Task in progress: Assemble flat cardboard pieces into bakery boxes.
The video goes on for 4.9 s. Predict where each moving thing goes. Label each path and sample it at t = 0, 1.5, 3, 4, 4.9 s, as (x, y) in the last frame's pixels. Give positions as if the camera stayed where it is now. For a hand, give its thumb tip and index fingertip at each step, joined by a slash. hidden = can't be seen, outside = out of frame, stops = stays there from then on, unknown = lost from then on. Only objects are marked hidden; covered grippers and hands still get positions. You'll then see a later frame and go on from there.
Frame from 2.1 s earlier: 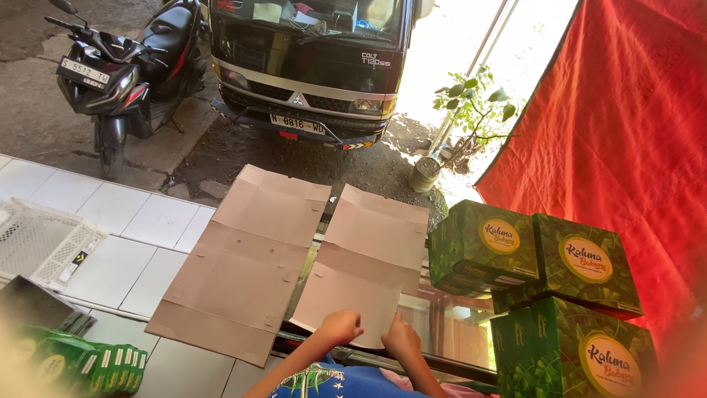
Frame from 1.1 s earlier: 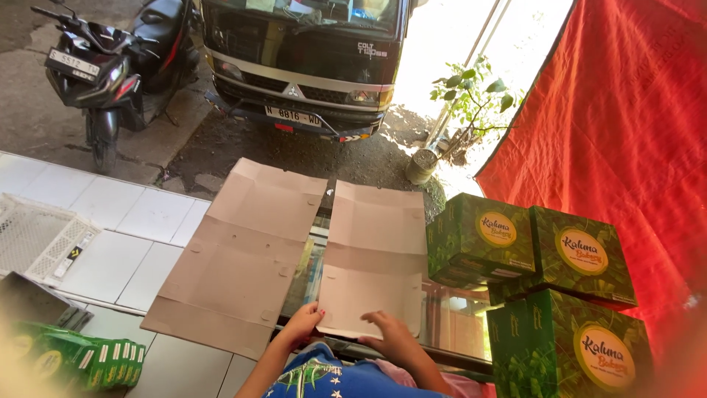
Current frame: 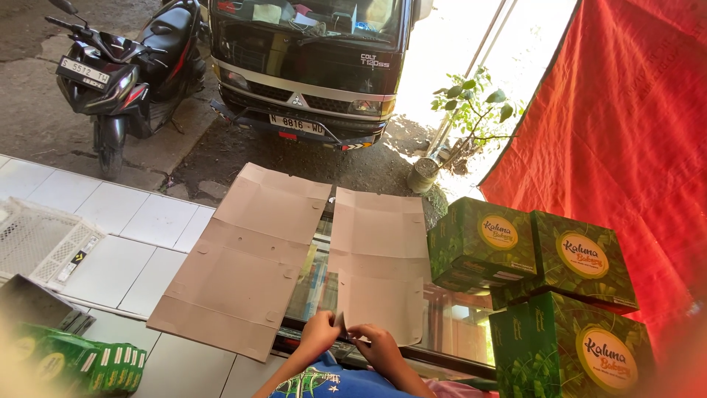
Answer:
right hand: (354, 340)/(349, 330) (357, 336)/(352, 322) stops

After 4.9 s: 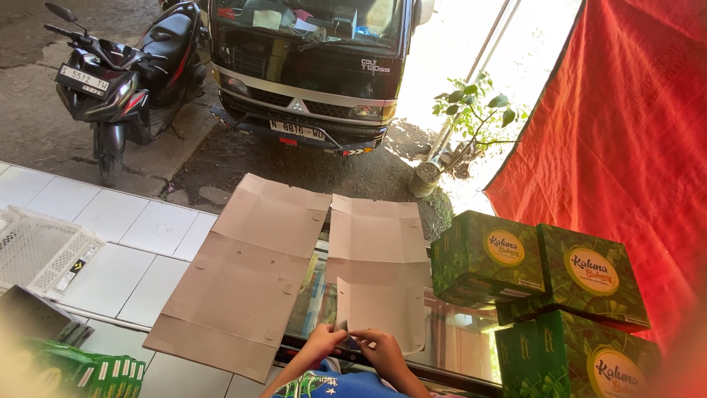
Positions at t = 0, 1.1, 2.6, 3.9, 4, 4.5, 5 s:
left hand: (346, 331)/(345, 332) (340, 331)/(339, 334) (339, 344)/(334, 344) (336, 349)/(334, 339) (337, 349)/(335, 339) (344, 345)/(331, 337) (329, 340)/(331, 331)
right hand: (360, 342)/(351, 331) (356, 348)/(348, 333) (341, 354)/(345, 357) (375, 322)/(371, 320) (395, 313)/(391, 308) (403, 329)/(419, 320) (405, 321)/(408, 309)

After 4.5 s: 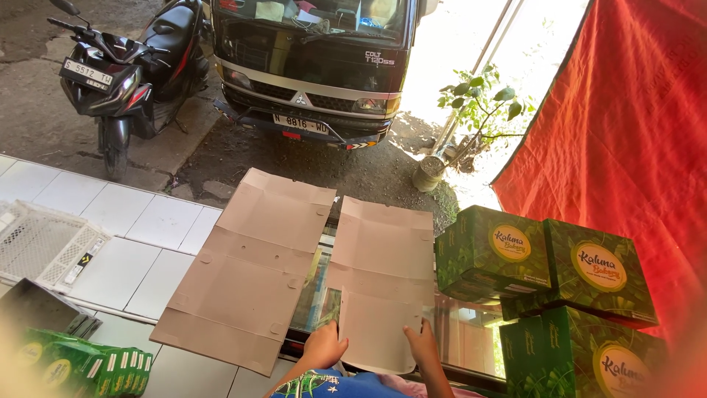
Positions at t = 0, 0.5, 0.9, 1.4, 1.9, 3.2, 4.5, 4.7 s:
cardboard bakery box blank, brown inside and green outside: (381, 280) (377, 278) (379, 275) (373, 283) (362, 280) (366, 291) stops
left hand: (347, 341)/(334, 333) (333, 337)/(334, 327) (331, 324)/(332, 313) (324, 292)/(313, 294) (392, 293)/(390, 288) (383, 325)/(390, 316) (387, 335)/(389, 317) (389, 342)/(390, 317)
right hand: (406, 325)/(422, 316) (408, 317)/(411, 306) (412, 306)/(414, 295) (403, 317)/(403, 325) (385, 324)/(395, 335) (389, 323)/(383, 327) (393, 321)/(388, 321) (394, 321)/(390, 321)

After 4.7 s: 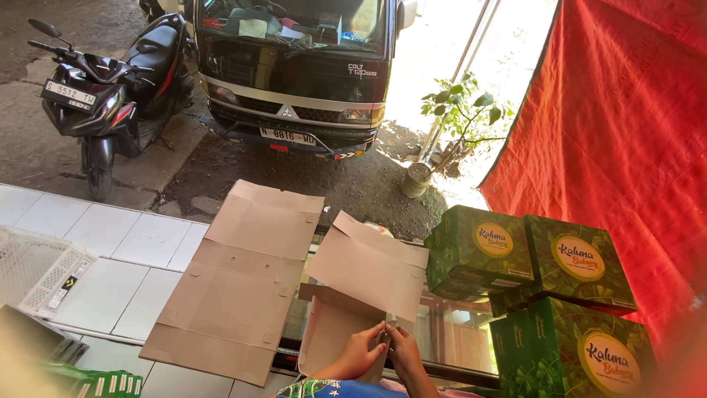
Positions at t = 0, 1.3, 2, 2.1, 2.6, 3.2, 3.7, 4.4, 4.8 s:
cardboard bakery box blank, brown inside and green outside: (358, 298) (353, 302) (351, 301) (350, 300) (355, 298) (354, 297) (340, 307) (344, 308) (340, 314)
left hand: (384, 346)/(383, 321) (381, 318)/(383, 324) (380, 326)/(382, 324) (382, 325)/(383, 323) (383, 329)/(386, 331) (383, 317)/(374, 321) (397, 325)/(379, 308) (358, 305)/(364, 295) (374, 328)/(375, 322)
right hand: (389, 325)/(385, 326) (384, 324)/(383, 330) (404, 297)/(398, 292) (402, 298)/(398, 291) (409, 292)/(405, 288) (414, 307)/(413, 297) (385, 335)/(383, 325) (402, 319)/(397, 313) (389, 320)/(386, 318)

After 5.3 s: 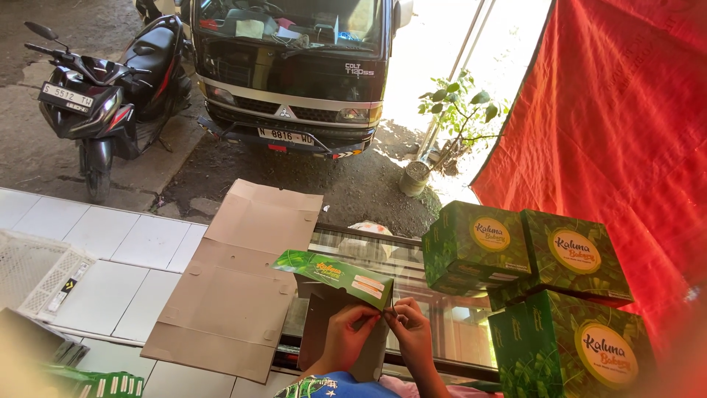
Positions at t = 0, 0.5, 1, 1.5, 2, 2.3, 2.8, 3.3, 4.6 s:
right hand: (386, 315)/(384, 313) (383, 313)/(382, 312) (384, 315)/(387, 312) (383, 316)/(387, 312) (381, 318)/(385, 312) (384, 319)/(383, 313) (382, 318)/(382, 313) (384, 317)/(383, 313) (377, 329)/(389, 283)

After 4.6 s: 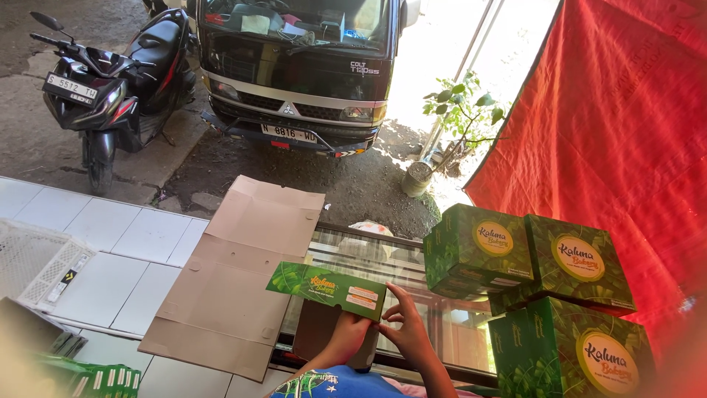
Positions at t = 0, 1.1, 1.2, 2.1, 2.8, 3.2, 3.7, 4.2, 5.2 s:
cardboard bakery box blank, brown inside and green outside: (336, 310) (336, 313) (339, 310) (377, 326) (374, 317) (375, 312) (385, 311) (387, 312) (388, 319)
left hand: (372, 312)/(376, 303) (307, 282)/(300, 269) (304, 281)/(298, 267) (354, 312)/(353, 305) (339, 302)/(344, 294) (344, 297)/(345, 290) (361, 303)/(362, 296) (364, 309)/(366, 301) (358, 312)/(362, 306)
right hand: (375, 329)/(388, 284) (376, 326)/(391, 280) (378, 324)/(395, 280) (385, 325)/(384, 306) (375, 333)/(369, 326) (383, 314)/(388, 308) (375, 319)/(377, 307) stops

